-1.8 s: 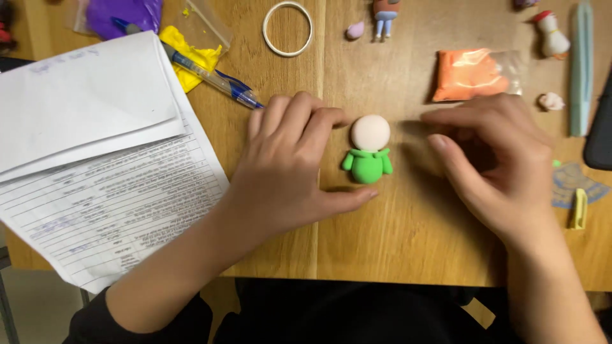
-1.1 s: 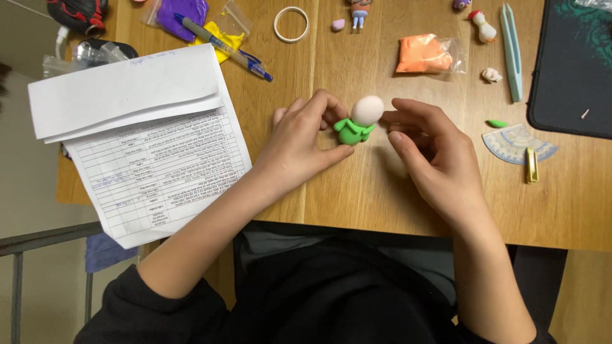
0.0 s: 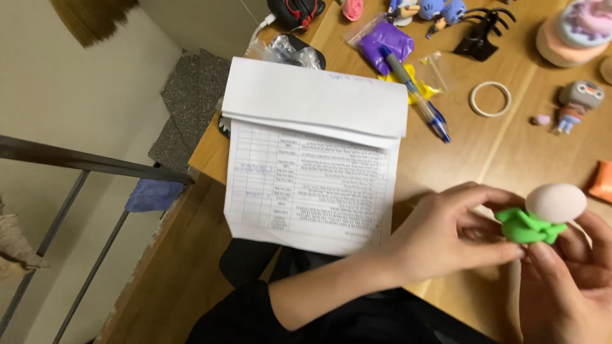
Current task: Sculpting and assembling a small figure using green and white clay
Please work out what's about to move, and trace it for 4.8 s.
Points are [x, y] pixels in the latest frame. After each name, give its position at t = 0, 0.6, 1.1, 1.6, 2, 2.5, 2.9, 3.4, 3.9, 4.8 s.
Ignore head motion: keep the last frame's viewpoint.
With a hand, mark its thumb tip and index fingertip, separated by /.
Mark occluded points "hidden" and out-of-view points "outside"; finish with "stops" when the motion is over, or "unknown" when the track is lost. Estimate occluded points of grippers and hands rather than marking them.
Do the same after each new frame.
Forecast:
green and white clay figure: [542, 217] [530, 203] [544, 223] [575, 327] outside outside outside outside outside outside
left hand: [515, 252]/[523, 205] [500, 214]/[509, 184] [520, 252]/[518, 212] outside/[548, 304] outside outside outside outside outside outside
right hand: [540, 252]/[580, 209] [507, 220]/[545, 193] [535, 258]/[569, 238] [549, 341]/[581, 332] outside outside outside outside outside outside

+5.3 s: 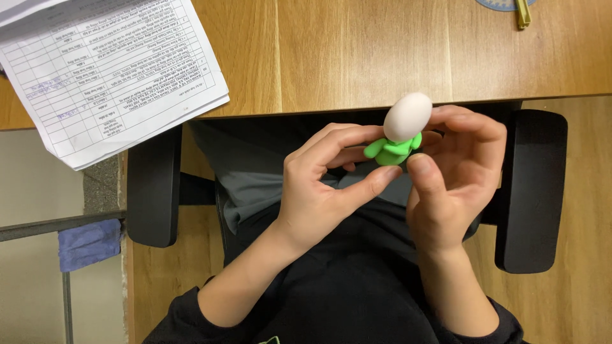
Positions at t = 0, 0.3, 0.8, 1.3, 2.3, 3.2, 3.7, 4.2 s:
green and white clay figure: [401, 134] [406, 137] [402, 137] [403, 138] [391, 136] stops
left hand: [395, 171]/[386, 135] [398, 174]/[389, 136] [391, 171]/[385, 144] [389, 169]/[384, 145] [372, 157]/[369, 139] [369, 164]/[375, 140] [372, 162]/[375, 143] [374, 168]/[370, 139]
right hand: [418, 161]/[456, 127] [428, 155]/[452, 127] [405, 142]/[410, 144] [395, 150]/[404, 144] [405, 161]/[407, 136] [389, 135]/[389, 135] [405, 135]/[402, 145] [404, 165]/[408, 151]

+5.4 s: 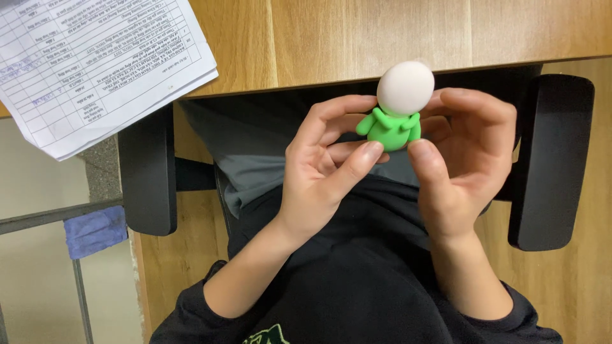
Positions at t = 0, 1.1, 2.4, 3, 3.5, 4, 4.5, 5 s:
green and white clay figure: [398, 110] [389, 46] outside outside outside outside outside outside
left hand: [377, 149]/[368, 105] [373, 95]/[355, 55] outside outside outside outside outside outside
right hand: [419, 143]/[453, 102] [479, 25]/outside outside outside outside outside outside outside

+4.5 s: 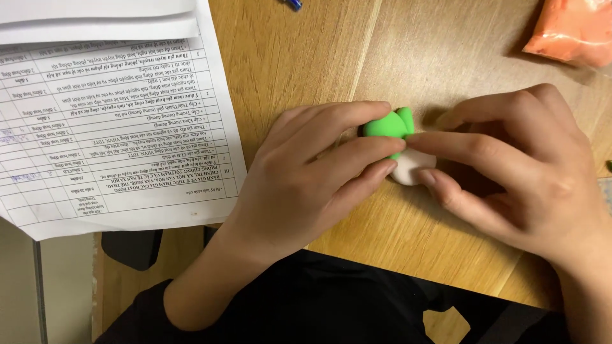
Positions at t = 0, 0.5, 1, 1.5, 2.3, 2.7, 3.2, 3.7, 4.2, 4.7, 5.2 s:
green and white clay figure: [400, 140] [402, 143] [403, 142] [398, 152] [397, 167] [397, 180] [396, 188] [394, 184] [393, 187] [410, 199] [443, 262]
left hand: [388, 154]/[396, 146] [386, 153]/[395, 145] [386, 154]/[395, 144] [365, 162]/[387, 141] [375, 199]/[367, 178] [364, 210]/[373, 185] [373, 216]/[379, 195] [376, 216]/[385, 191] [393, 218]/[385, 168] [381, 221]/[400, 176] [401, 294]/[430, 186]
right hand: [427, 172]/[420, 135] [438, 165]/[432, 134] [439, 165]/[422, 139] [470, 161]/[473, 109] [388, 192]/[417, 174] [406, 208]/[423, 185] [413, 219]/[431, 198] [409, 220]/[416, 196] [442, 217]/[452, 190] [456, 233]/[497, 167] [429, 277]/[464, 231]

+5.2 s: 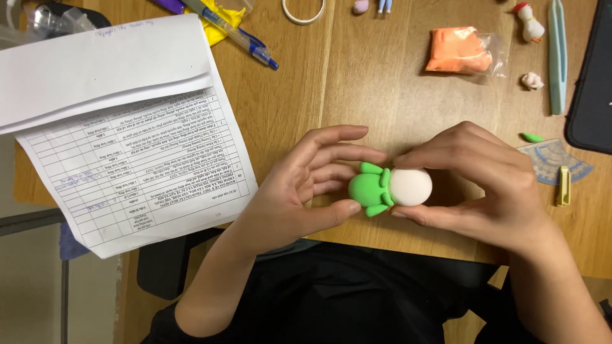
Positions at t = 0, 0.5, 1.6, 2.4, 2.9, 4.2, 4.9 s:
green and white clay figure: [390, 188] [397, 183] [387, 172] [383, 172] [383, 173] [403, 190] [403, 183]
left hand: [361, 210]/[365, 136] [369, 211]/[375, 147] [378, 178]/[376, 172] [375, 179]/[368, 172] [376, 175]/[367, 172] [394, 219]/[384, 182] [399, 213]/[386, 180]
right hand: [390, 209]/[401, 167] [409, 196]/[405, 147] [396, 182]/[398, 173] [408, 184]/[412, 176] [393, 179]/[400, 175] [413, 208]/[425, 190] [410, 200]/[422, 186]

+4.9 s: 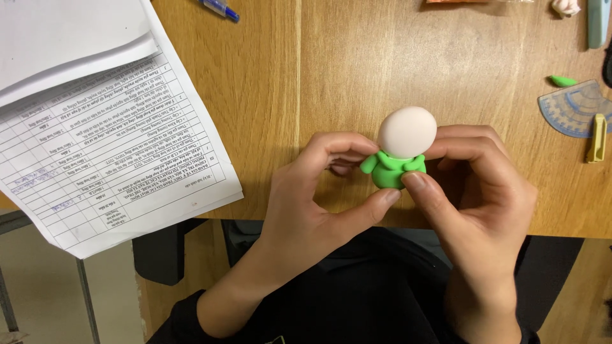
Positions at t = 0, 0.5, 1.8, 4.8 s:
green and white clay figure: [400, 152] [405, 167] [416, 163] [364, 79]
left hand: [394, 190]/[378, 151] [388, 206]/[385, 164] [389, 194]/[401, 146] [390, 103]/[382, 71]
right hand: [410, 171]/[424, 152] [445, 172]/[433, 109] [448, 172]/[441, 130] [415, 85]/[407, 30]

